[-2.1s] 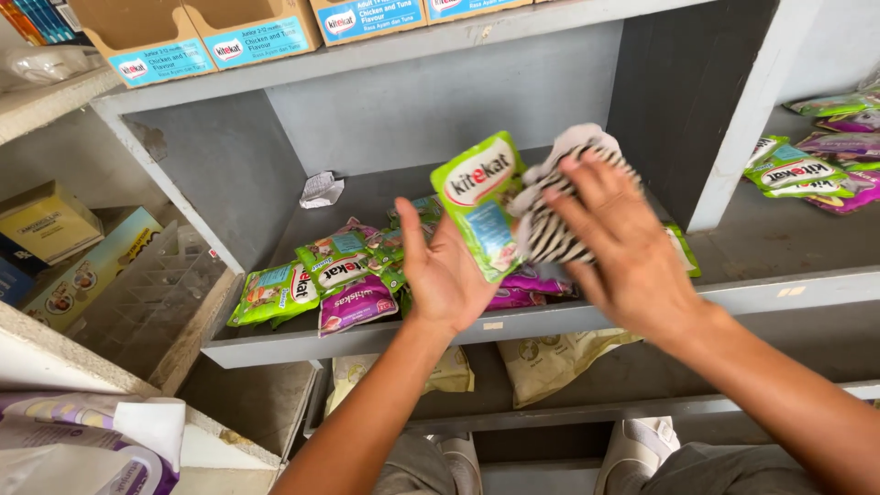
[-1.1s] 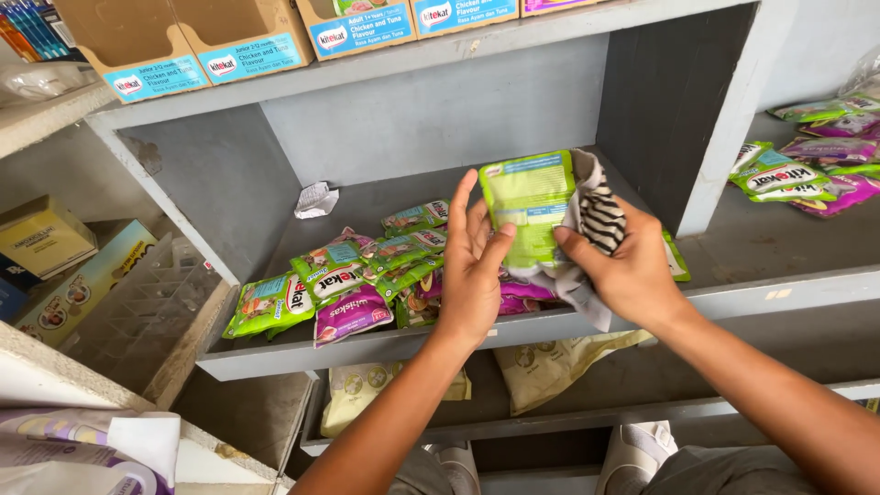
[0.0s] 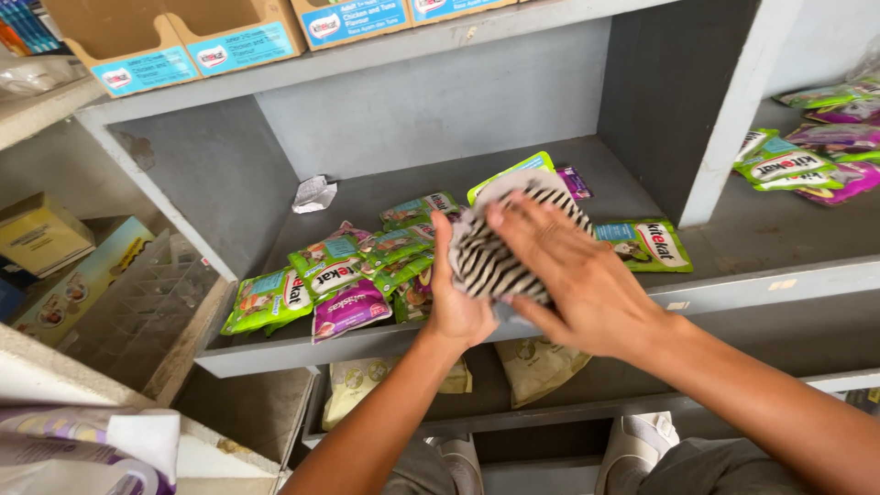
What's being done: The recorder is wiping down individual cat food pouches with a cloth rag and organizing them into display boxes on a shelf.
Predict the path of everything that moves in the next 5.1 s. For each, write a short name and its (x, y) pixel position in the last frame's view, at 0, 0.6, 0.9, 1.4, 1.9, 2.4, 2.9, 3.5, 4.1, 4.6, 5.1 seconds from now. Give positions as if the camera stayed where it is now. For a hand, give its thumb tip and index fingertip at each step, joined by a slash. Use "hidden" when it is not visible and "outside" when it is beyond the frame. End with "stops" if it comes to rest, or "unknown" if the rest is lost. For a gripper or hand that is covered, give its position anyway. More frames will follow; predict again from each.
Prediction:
striped cloth rag: (512, 241) (514, 247) (511, 253) (536, 226) (529, 235) (534, 235) (542, 224) (524, 240) (504, 265) (524, 245) (509, 257)
green Kitekat pouch: (517, 206) (522, 217) (521, 220) (497, 226) (513, 215) (520, 214) (511, 233) (505, 212) (496, 210) (509, 208) (489, 207)
left hand: (432, 219)/(515, 198) (434, 221)/(512, 205) (435, 223)/(511, 206) (420, 218)/(515, 197) (422, 220)/(520, 204) (433, 219)/(522, 202) (437, 217)/(533, 200) (418, 218)/(512, 205) (410, 221)/(499, 204) (421, 219)/(519, 207) (400, 218)/(494, 197)
right hand: (513, 293)/(495, 214) (513, 297)/(493, 224) (511, 302)/(485, 232) (517, 287)/(514, 209) (526, 283)/(520, 210) (522, 294)/(508, 221) (530, 276)/(518, 202) (523, 295)/(506, 225) (515, 313)/(489, 244) (518, 306)/(498, 232) (513, 312)/(490, 241)

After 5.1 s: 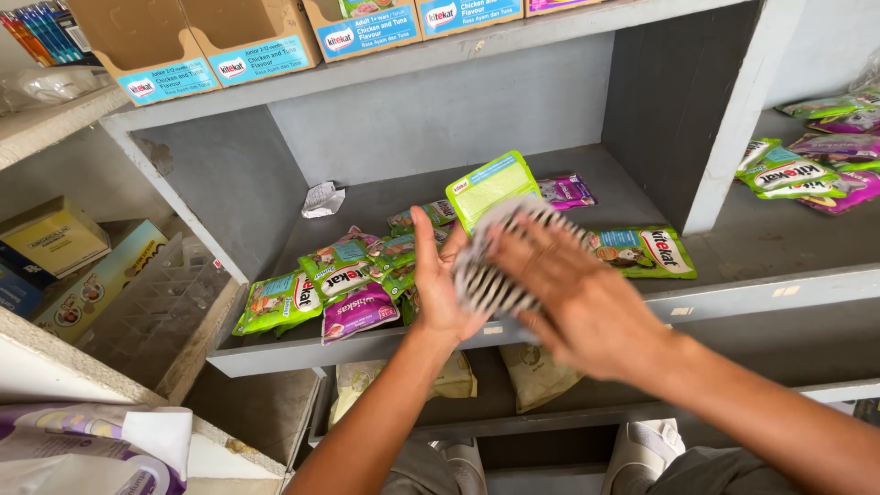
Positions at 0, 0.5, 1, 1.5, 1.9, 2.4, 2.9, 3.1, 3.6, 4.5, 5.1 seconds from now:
striped cloth rag: (518, 257) (528, 252) (528, 233) (509, 285) (511, 254) (519, 255) (512, 256) (512, 279) (533, 243) (533, 255) (536, 253)
green Kitekat pouch: (499, 208) (502, 205) (505, 211) (495, 210) (488, 206) (497, 207) (473, 204) (474, 205) (456, 202) stops
left hand: (411, 218)/(504, 197) (411, 218)/(502, 204) (419, 218)/(511, 201) (403, 220)/(488, 204) (400, 219)/(489, 196) (413, 219)/(496, 198) (391, 217)/(477, 193) (391, 217)/(475, 196) (415, 205)/(462, 181) stops
right hand: (522, 311)/(500, 241) (525, 312)/(502, 238) (528, 295)/(508, 221) (519, 334)/(486, 266) (526, 310)/(495, 240) (518, 318)/(494, 248) (524, 313)/(493, 243) (518, 330)/(485, 263) (528, 308)/(506, 236) (533, 309)/(506, 242) (536, 308)/(508, 241)

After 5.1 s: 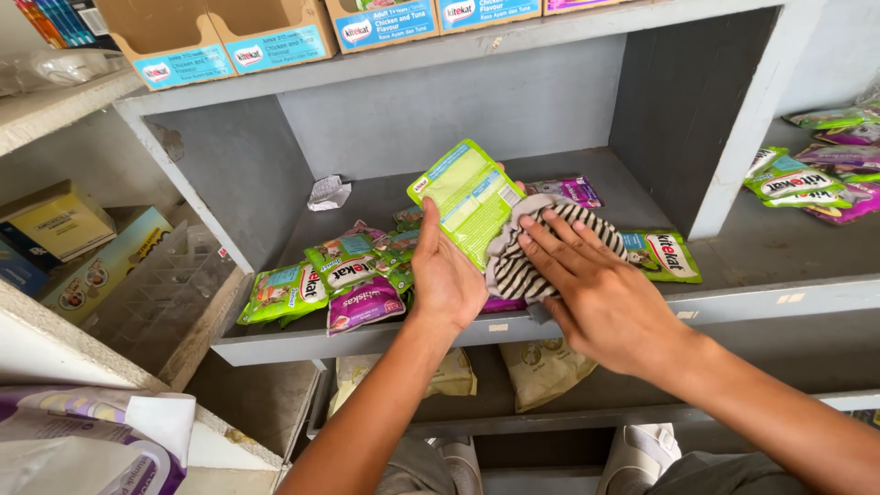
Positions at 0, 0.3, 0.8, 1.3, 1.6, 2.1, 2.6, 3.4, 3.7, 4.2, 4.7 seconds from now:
striped cloth rag: (550, 250) (555, 244) (599, 203) (525, 282) (564, 239) (539, 234) (620, 245) (736, 222) (609, 225) (553, 254) (558, 240)
green Kitekat pouch: (470, 201) (476, 200) (478, 206) (476, 205) (471, 210) (523, 213) (629, 207) (692, 221) (580, 238) (550, 219) (508, 213)
left hand: (427, 203)/(476, 178) (432, 199)/(484, 173) (426, 199)/(482, 168) (426, 207)/(471, 186) (430, 202)/(486, 174) (432, 212)/(528, 204) (536, 199)/(628, 199) (607, 190)/(743, 186) (516, 207)/(612, 203) (455, 218)/(543, 215) (419, 208)/(520, 186)
right hand: (548, 306)/(523, 238) (553, 301)/(528, 233) (586, 265)/(574, 191) (538, 331)/(498, 271) (567, 286)/(543, 222) (551, 299)/(518, 231) (616, 307)/(598, 229) (713, 287)/(728, 198) (611, 286)/(596, 208) (554, 315)/(522, 250) (563, 289)/(538, 225)

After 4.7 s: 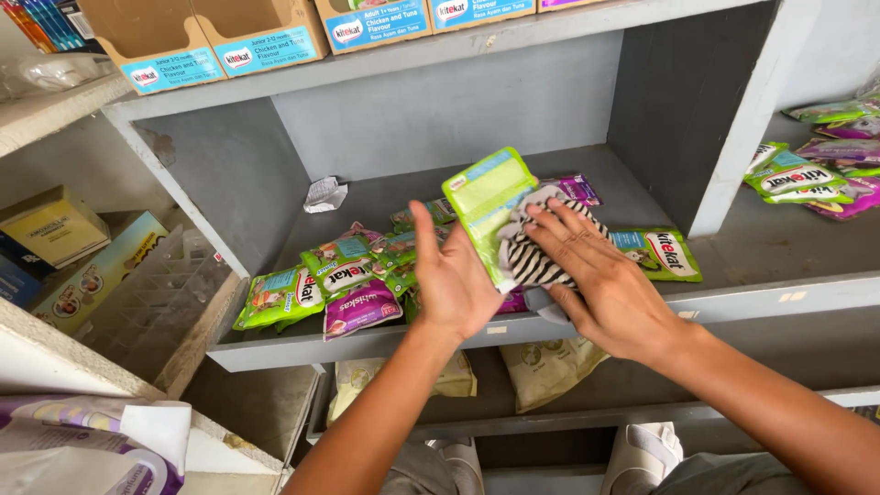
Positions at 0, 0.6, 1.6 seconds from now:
striped cloth rag: (550, 241) (560, 251) (625, 238)
green Kitekat pouch: (499, 213) (531, 198) (544, 195)
left hand: (408, 209)/(511, 186) (466, 196)/(533, 150) (536, 166)/(537, 86)
right hand: (555, 290)/(529, 225) (542, 284)/(557, 204) (598, 246)/(607, 230)

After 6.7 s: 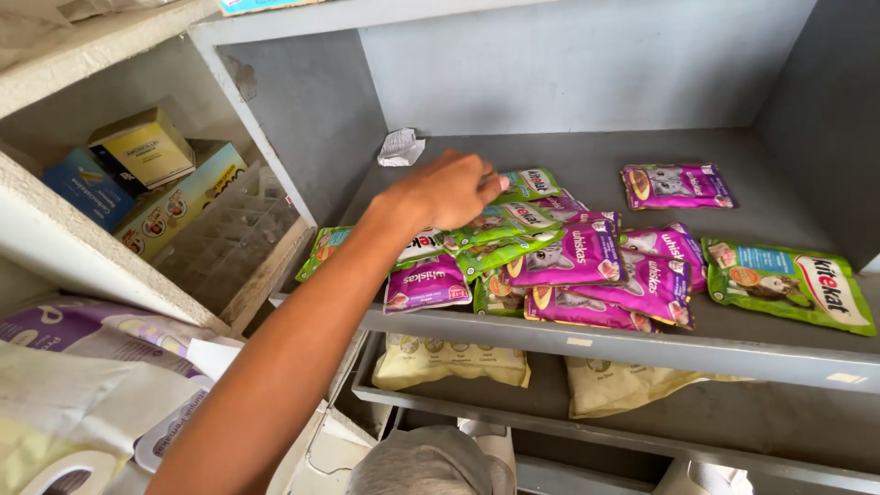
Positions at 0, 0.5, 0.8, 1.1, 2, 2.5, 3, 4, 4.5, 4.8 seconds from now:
striped cloth rag: hidden hidden hidden outside (690, 227) (693, 223) (724, 213) (738, 218) (691, 249) (677, 254)
green Kitekat Junior pouch: (503, 223) (524, 233) (578, 220) (661, 197) (671, 187) (671, 200) (669, 224) (690, 236) (699, 216) (695, 216)
left hand: (498, 192)/(487, 201) (506, 235)/(500, 193) (559, 233)/(550, 216) (659, 198)/(669, 187) (564, 181)/(684, 173) (568, 192)/(684, 179) (566, 192)/(697, 179) (586, 201)/(708, 191) (584, 199)/(692, 193) (581, 200)/(686, 197)

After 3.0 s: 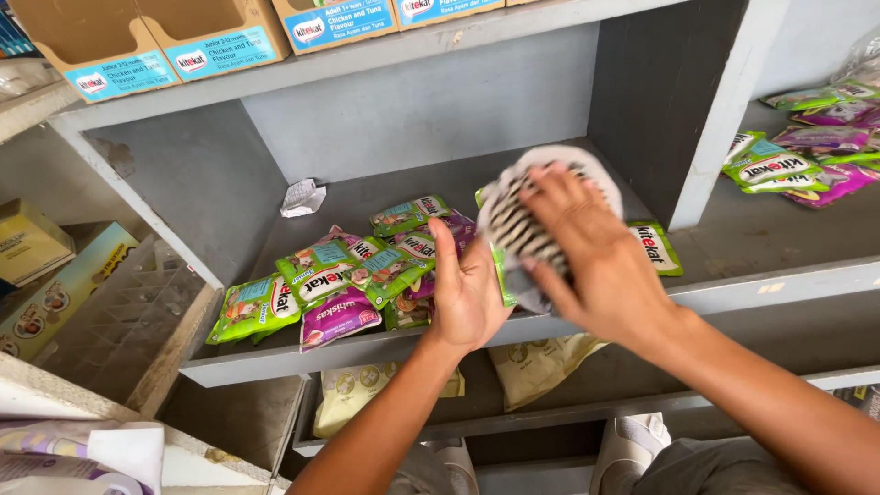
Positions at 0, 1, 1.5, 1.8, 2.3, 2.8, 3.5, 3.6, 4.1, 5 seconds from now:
striped cloth rag: (546, 220) (555, 222) (530, 254) (521, 260) (562, 215) (526, 269) (531, 250) (520, 257) (541, 236) (539, 235)
green Kitekat Junior pouch: (516, 237) (534, 243) (537, 225) (533, 226) (520, 244) (521, 217) (527, 221) (527, 223) (515, 240) (513, 234)
left hand: (428, 227)/(527, 196) (446, 231)/(537, 204) (445, 229)/(529, 207) (444, 231)/(524, 212) (434, 228)/(535, 189) (429, 229)/(523, 204) (437, 233)/(521, 210) (437, 233)/(518, 215) (434, 231)/(529, 212) (426, 233)/(526, 207)
right hand: (528, 272)/(522, 198) (532, 284)/(529, 208) (531, 308)/(506, 237) (518, 314)/(497, 244) (557, 247)/(555, 174) (539, 316)/(518, 245) (519, 300)/(505, 228) (516, 303)/(499, 237) (525, 287)/(519, 215) (521, 290)/(520, 219)

